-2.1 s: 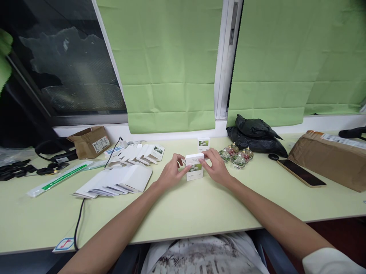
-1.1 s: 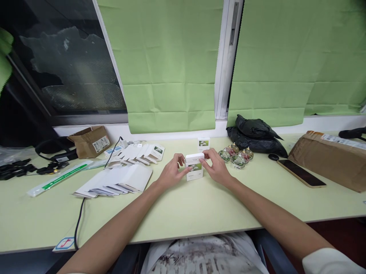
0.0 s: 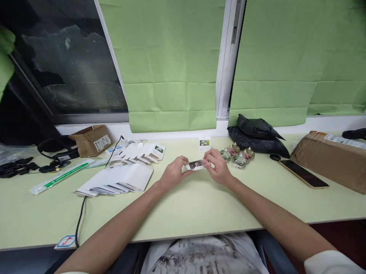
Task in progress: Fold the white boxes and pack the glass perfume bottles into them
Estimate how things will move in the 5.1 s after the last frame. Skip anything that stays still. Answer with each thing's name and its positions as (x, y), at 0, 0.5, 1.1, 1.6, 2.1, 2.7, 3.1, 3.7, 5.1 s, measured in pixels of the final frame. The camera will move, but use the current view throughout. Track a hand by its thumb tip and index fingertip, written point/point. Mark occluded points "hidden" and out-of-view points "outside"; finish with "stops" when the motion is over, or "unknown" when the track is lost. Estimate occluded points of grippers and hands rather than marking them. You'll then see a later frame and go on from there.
left hand: (192, 171)/(187, 165) (189, 169)/(185, 163) (191, 164)/(182, 159) (190, 165)/(184, 160) (191, 167)/(185, 158) (191, 169)/(185, 156) (189, 167)/(185, 153) (188, 168)/(189, 153) (190, 168)/(188, 160)
right hand: (204, 160)/(206, 166) (202, 163)/(202, 168) (203, 161)/(200, 157) (203, 162)/(198, 154) (201, 162)/(199, 154) (202, 161)/(200, 154) (204, 160)/(201, 152) (206, 161)/(201, 152) (205, 161)/(202, 155)

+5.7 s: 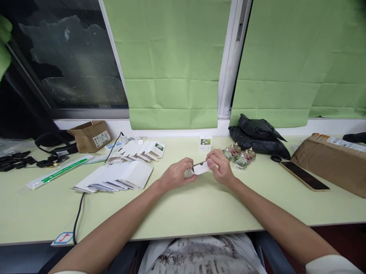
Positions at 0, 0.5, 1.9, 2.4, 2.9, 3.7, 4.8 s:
left hand: (195, 175)/(193, 170) (194, 174)/(191, 170) (190, 163)/(186, 155) (189, 161)/(190, 161) (194, 166)/(191, 163) (197, 166)/(202, 160) (205, 176)/(202, 161)
right hand: (210, 160)/(209, 167) (213, 164)/(212, 170) (205, 162)/(200, 158) (208, 155)/(209, 148) (205, 159)/(201, 153) (205, 160)/(201, 159) (201, 162)/(201, 157)

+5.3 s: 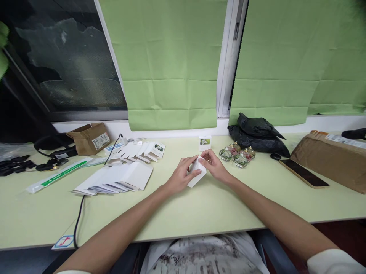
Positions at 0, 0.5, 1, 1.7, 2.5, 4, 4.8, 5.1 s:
small white box with green picture: (197, 171) (193, 165) (193, 166) (188, 159) (187, 147) (192, 143) stops
left hand: (200, 170)/(200, 157) (187, 159)/(191, 157) (193, 165)/(191, 155) (188, 163)/(183, 159) (186, 151)/(183, 146) (190, 159)/(183, 145) (187, 169)/(189, 165) (182, 166)/(188, 165)
right hand: (200, 159)/(202, 158) (200, 163)/(198, 156) (200, 163)/(198, 158) (200, 165)/(197, 150) (199, 169)/(195, 159) stops

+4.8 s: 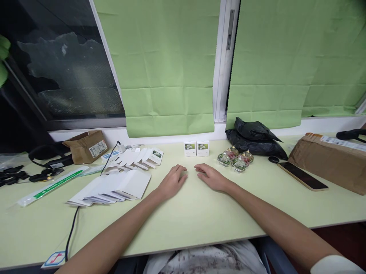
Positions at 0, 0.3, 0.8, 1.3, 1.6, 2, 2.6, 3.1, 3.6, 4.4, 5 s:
left hand: (186, 175)/(188, 171) (181, 172)/(187, 171) (177, 175)/(186, 172) (177, 174)/(184, 171) (176, 175)/(184, 171) (177, 173)/(184, 170) (180, 170)/(185, 171) (180, 170)/(184, 170) (179, 172)/(184, 171) (182, 169)/(184, 170) (183, 171)/(183, 176)

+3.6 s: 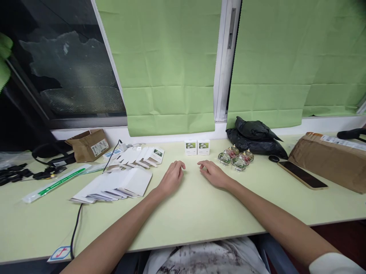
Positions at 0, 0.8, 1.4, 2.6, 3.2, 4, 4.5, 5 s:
right hand: (203, 170)/(198, 165) (205, 167)/(201, 163) (205, 167)/(200, 163) (209, 162)/(205, 159) (228, 151)/(230, 150) (227, 152)/(229, 152) (225, 152)/(228, 151) (224, 147)/(226, 147)

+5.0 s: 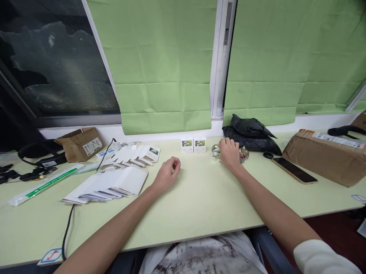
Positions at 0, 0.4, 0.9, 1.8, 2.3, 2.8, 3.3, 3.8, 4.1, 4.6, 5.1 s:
green glass perfume bottle: (217, 151) (197, 161) (190, 174) stops
left hand: (179, 165)/(179, 166) (188, 172)/(185, 162) (193, 176)/(190, 171) (192, 176)/(190, 171) (192, 179)/(188, 170) (192, 179)/(189, 170) (192, 178)/(189, 171) (192, 178)/(188, 173) stops
right hand: (220, 144)/(222, 145) (199, 155)/(199, 155) (190, 167)/(190, 167) (202, 157)/(201, 155) (222, 157)/(222, 153) (222, 160)/(219, 156) (213, 155)/(213, 155) (195, 163)/(193, 166) (195, 166)/(189, 166) stops

